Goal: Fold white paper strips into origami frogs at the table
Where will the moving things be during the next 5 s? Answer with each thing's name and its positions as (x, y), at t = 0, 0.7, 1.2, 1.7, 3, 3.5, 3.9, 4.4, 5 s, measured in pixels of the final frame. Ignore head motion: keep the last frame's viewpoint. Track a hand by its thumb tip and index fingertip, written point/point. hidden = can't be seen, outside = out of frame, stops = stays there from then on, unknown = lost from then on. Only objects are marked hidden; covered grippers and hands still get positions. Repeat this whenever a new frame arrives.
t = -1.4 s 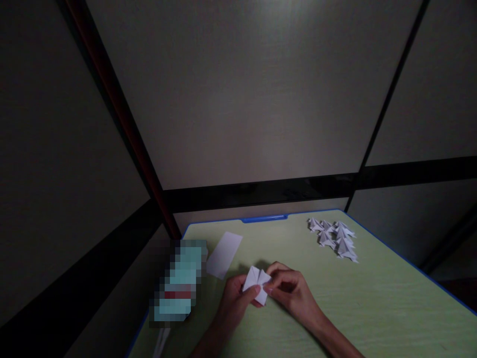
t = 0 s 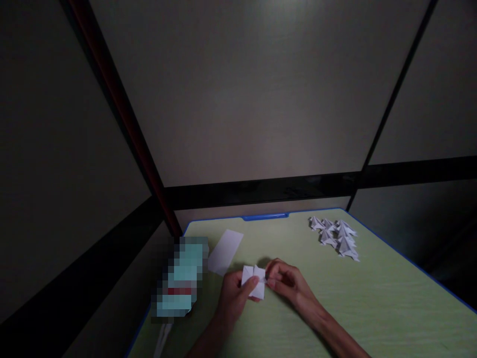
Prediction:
folded white origami paper: (254, 281) (256, 283) (257, 286) (258, 285) (259, 284) (256, 280) (270, 289) (259, 280) (260, 290)
left hand: (261, 277)/(263, 284) (264, 279)/(265, 282) (265, 283)/(267, 287) (267, 282)/(269, 285) (264, 284)/(266, 288) (260, 283)/(260, 282) (266, 293)/(265, 293) (258, 275)/(258, 285) (260, 286)/(262, 286)
right hand: (267, 283)/(273, 286) (270, 284)/(278, 291) (263, 283)/(271, 291) (264, 281)/(270, 291) (263, 278)/(275, 291) (259, 292)/(266, 295) (265, 277)/(271, 276) (266, 278)/(269, 271) (268, 286)/(262, 284)

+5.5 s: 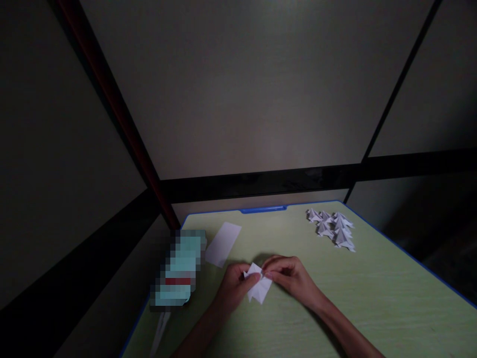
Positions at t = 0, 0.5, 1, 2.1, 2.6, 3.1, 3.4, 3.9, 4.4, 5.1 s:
folded white origami paper: (258, 282) (258, 283) (261, 284) (257, 284) (257, 283) (259, 289) (261, 277) (255, 269) stops
left hand: (261, 275)/(260, 277) (261, 276)/(262, 283) (262, 275)/(265, 283) (263, 276)/(261, 285) (262, 275)/(261, 283) (265, 281)/(262, 289) (263, 273)/(267, 283) (261, 270)/(262, 273) stops
right hand: (266, 275)/(263, 278) (263, 270)/(265, 275) (262, 269)/(264, 275) (260, 275)/(269, 279) (263, 263)/(268, 279) (262, 274)/(269, 286) (264, 262)/(270, 278) (260, 274)/(266, 271) (261, 275)/(265, 269) (263, 278)/(264, 282)

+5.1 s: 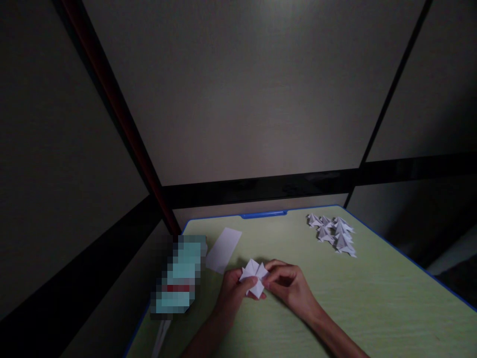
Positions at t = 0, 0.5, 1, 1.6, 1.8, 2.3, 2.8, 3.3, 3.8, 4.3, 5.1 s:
folded white origami paper: (254, 277) (255, 281) (256, 285) (253, 277) (253, 277) (255, 279) (254, 280) (255, 280) (256, 284) (261, 289) (259, 289)
left hand: (257, 277)/(261, 278) (259, 278)/(261, 280) (262, 280)/(264, 285) (259, 273)/(261, 278) (259, 272)/(261, 279) (262, 276)/(263, 280) (259, 276)/(261, 280) (261, 277)/(263, 286) (262, 281)/(266, 289) (268, 288)/(266, 296) (263, 286)/(263, 286)
right hand: (263, 284)/(264, 288) (263, 286)/(264, 290) (264, 289)/(278, 300) (263, 276)/(269, 285) (262, 278)/(267, 285) (267, 282)/(271, 287) (259, 280)/(268, 289) (258, 284)/(269, 291) (262, 283)/(269, 293) (263, 277)/(271, 286) (263, 289)/(270, 294)

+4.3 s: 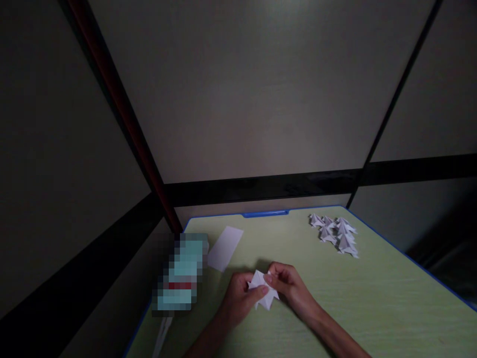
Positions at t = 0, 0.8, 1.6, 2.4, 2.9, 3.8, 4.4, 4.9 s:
folded white origami paper: (263, 288) (261, 288) (264, 264) (262, 280) (265, 280) stops
left hand: (270, 288)/(268, 295) (265, 285)/(265, 285) (249, 274)/(252, 263) (250, 289)/(268, 292) (248, 292)/(266, 296) (257, 296)/(274, 292) (254, 304)/(276, 290) (258, 305)/(279, 293)
right hand: (265, 276)/(273, 286) (265, 288)/(272, 294) (273, 272)/(272, 278) (272, 285)/(266, 294) (273, 282)/(272, 291) (273, 286)/(273, 290) stops

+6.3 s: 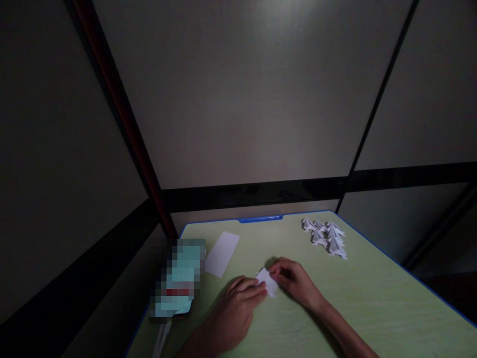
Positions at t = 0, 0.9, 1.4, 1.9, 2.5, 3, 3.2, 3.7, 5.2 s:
folded white origami paper: (267, 282) (259, 283) (257, 283) (257, 285) (261, 285) stops
left hand: (250, 310)/(276, 294) (245, 289)/(256, 289) (249, 285)/(248, 283) (247, 285)/(251, 284) (251, 286)/(262, 293) (252, 286)/(268, 288) (252, 288)/(267, 288) (252, 288)/(264, 291) (248, 307)/(267, 296)
right hand: (270, 277)/(268, 277) (274, 313)/(258, 293) (275, 314)/(257, 296) (271, 312)/(258, 298) (271, 312)/(258, 300) (273, 310)/(258, 298) (274, 310)/(258, 297) (274, 311)/(261, 301) (274, 313)/(262, 300)

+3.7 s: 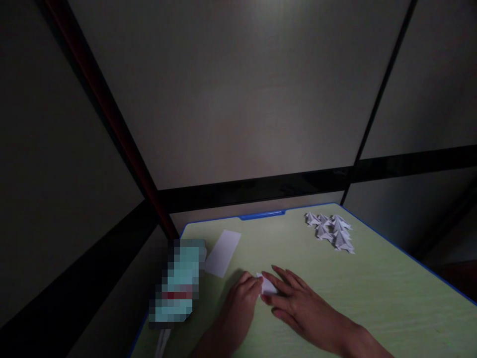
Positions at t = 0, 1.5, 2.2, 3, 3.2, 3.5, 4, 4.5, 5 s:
left hand: (256, 289)/(268, 291) (251, 310)/(271, 297) (259, 312)/(278, 303) (264, 313)/(282, 293) (265, 311)/(280, 292) (263, 312)/(279, 294) (255, 308)/(276, 292) stops
right hand: (278, 313)/(264, 303) (279, 316)/(266, 302) (280, 289)/(275, 294) (282, 286)/(276, 277) (282, 286)/(275, 278) (278, 283)/(275, 281) (277, 280)/(275, 287) (278, 278)/(277, 291) (276, 288)/(270, 292)

